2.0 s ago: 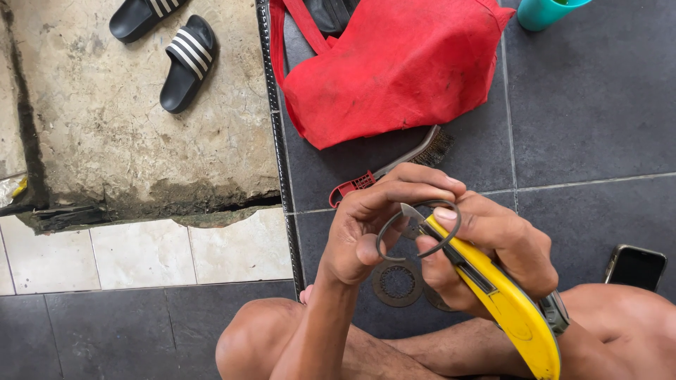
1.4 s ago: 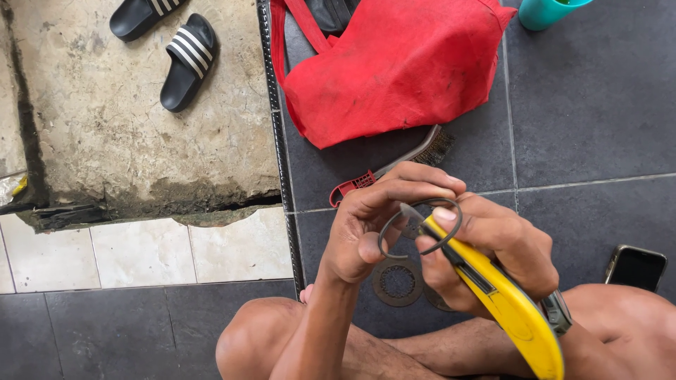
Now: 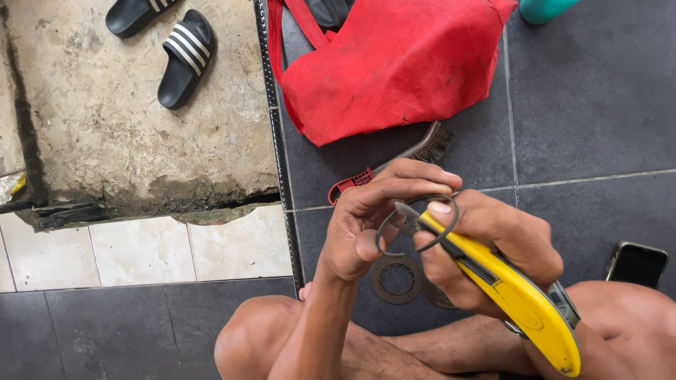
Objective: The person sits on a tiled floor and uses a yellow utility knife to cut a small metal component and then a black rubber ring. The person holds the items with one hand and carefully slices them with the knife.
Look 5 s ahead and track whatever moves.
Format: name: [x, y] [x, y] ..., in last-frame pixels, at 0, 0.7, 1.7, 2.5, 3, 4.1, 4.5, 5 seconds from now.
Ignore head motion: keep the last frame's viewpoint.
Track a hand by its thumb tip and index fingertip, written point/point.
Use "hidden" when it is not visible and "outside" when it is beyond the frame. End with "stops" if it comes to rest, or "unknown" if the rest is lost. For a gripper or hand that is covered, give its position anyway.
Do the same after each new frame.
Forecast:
yellow utility knife: [505, 284] [499, 283] [493, 289] [490, 282] [491, 285] [489, 288] stops
right hand: [425, 241]/[438, 219] [420, 235]/[433, 223] [416, 235]/[437, 221] [418, 234]/[432, 222] [417, 236]/[429, 228] [417, 243]/[437, 234] [415, 248]/[434, 231] [417, 247]/[430, 234]

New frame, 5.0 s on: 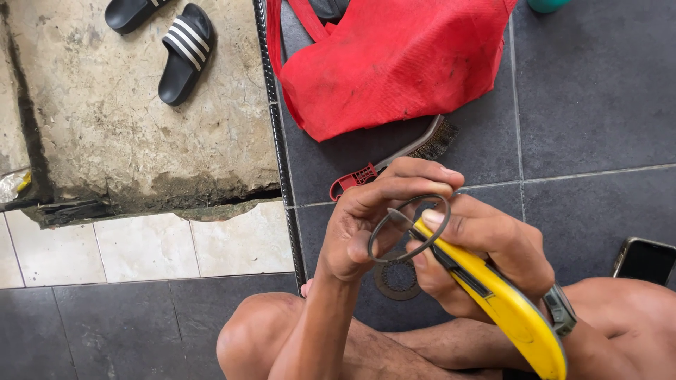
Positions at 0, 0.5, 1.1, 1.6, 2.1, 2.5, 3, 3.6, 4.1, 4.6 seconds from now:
yellow utility knife: [493, 292] [492, 289] [499, 290] [498, 287] [502, 283] [500, 285] [496, 286] [497, 284] [503, 282] [487, 273]
thin black ring: [409, 228] [407, 227] [407, 230] [408, 229] [409, 230] [409, 228] [412, 224] [412, 224] [429, 217] [426, 206]
left hand: [358, 258]/[443, 193] [354, 258]/[442, 193] [355, 257]/[441, 191] [358, 255]/[438, 189] [358, 256]/[436, 189] [357, 258]/[434, 189] [357, 256]/[434, 188] [361, 255]/[433, 189] [378, 251]/[442, 180] [380, 241]/[439, 175]
right hand: [418, 245]/[432, 232] [421, 253]/[435, 228] [418, 242]/[428, 230] [420, 244]/[433, 218] [421, 236]/[431, 225] [428, 234]/[427, 236] [434, 225]/[425, 232] [416, 233]/[432, 221] [443, 202]/[452, 243] [428, 234]/[451, 204]

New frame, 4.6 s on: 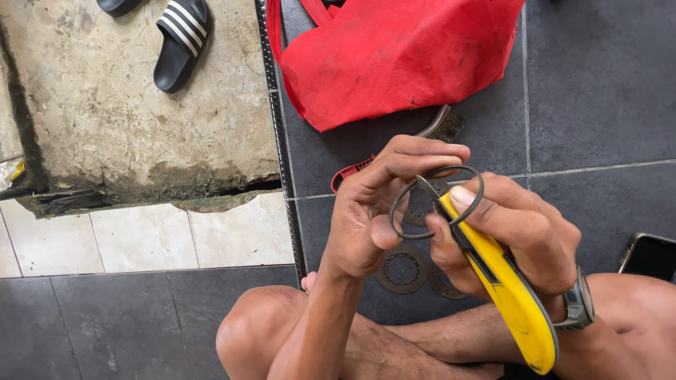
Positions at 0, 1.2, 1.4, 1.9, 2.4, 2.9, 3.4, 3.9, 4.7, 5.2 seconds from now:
yellow utility knife: [496, 271] [510, 276] [509, 276] [506, 272] [511, 271] [511, 278] [494, 281] [486, 282] [506, 287] [511, 297]
thin black ring: [436, 202] [434, 205] [436, 204] [438, 203] [433, 203] [433, 209] [424, 206] [417, 209] [422, 213] [425, 222]
left hand: [389, 239]/[450, 168] [382, 243]/[449, 170] [386, 243]/[448, 168] [386, 240]/[449, 168] [415, 205]/[453, 174] [396, 225]/[454, 175] [414, 209]/[451, 174] [396, 226]/[449, 176] [415, 235]/[454, 184] [400, 248]/[458, 189]
right hand: [435, 229]/[461, 199] [432, 222]/[458, 205] [434, 223]/[455, 212] [441, 216]/[459, 202] [436, 219]/[460, 202] [435, 226]/[454, 208] [431, 225]/[459, 210] [423, 232]/[437, 213] [430, 237]/[455, 224] [434, 237]/[453, 223]

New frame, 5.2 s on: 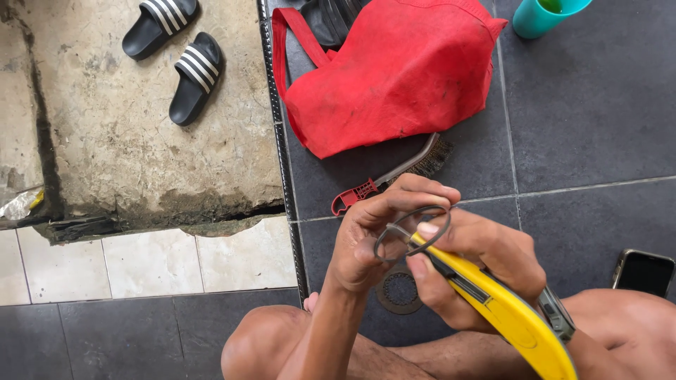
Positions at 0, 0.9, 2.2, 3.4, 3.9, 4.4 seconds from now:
yellow utility knife: [492, 301] [531, 313] [501, 349] outside [494, 298] [457, 284]
thin black ring: [412, 233] [409, 242] [390, 286] [381, 312] [385, 220] [364, 217]
left hand: [389, 256]/[441, 204] [389, 257]/[435, 213] [367, 291]/[398, 260] [385, 317]/[388, 291] [374, 226]/[361, 211] [361, 218]/[333, 208]
right hand: [423, 248]/[438, 235] [470, 284]/[486, 258] [460, 308]/[447, 304] [604, 363]/[582, 331] [481, 270]/[484, 254] [441, 261]/[446, 246]

